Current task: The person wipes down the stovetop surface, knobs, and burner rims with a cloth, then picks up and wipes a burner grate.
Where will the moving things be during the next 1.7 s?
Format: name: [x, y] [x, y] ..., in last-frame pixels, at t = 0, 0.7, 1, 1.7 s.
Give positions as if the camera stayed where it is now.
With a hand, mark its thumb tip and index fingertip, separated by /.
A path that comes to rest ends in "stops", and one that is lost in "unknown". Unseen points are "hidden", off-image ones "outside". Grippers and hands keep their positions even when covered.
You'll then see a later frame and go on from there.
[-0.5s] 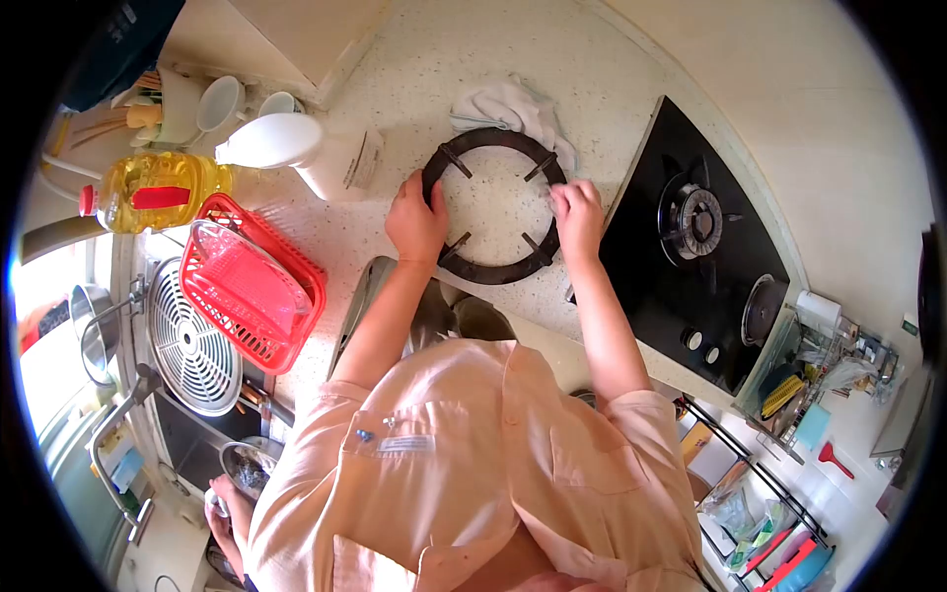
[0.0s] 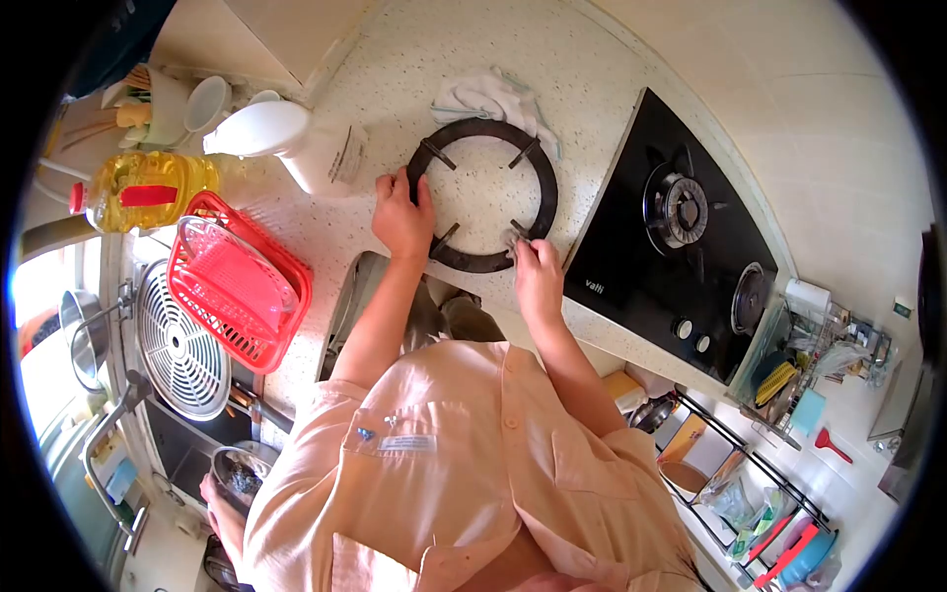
small grey wiping cloth: [513, 240] [466, 238] [458, 239] [466, 256]
right hand: [521, 256]/[522, 245] [478, 258]/[481, 256] [466, 263]/[471, 259] [476, 257]/[479, 254]

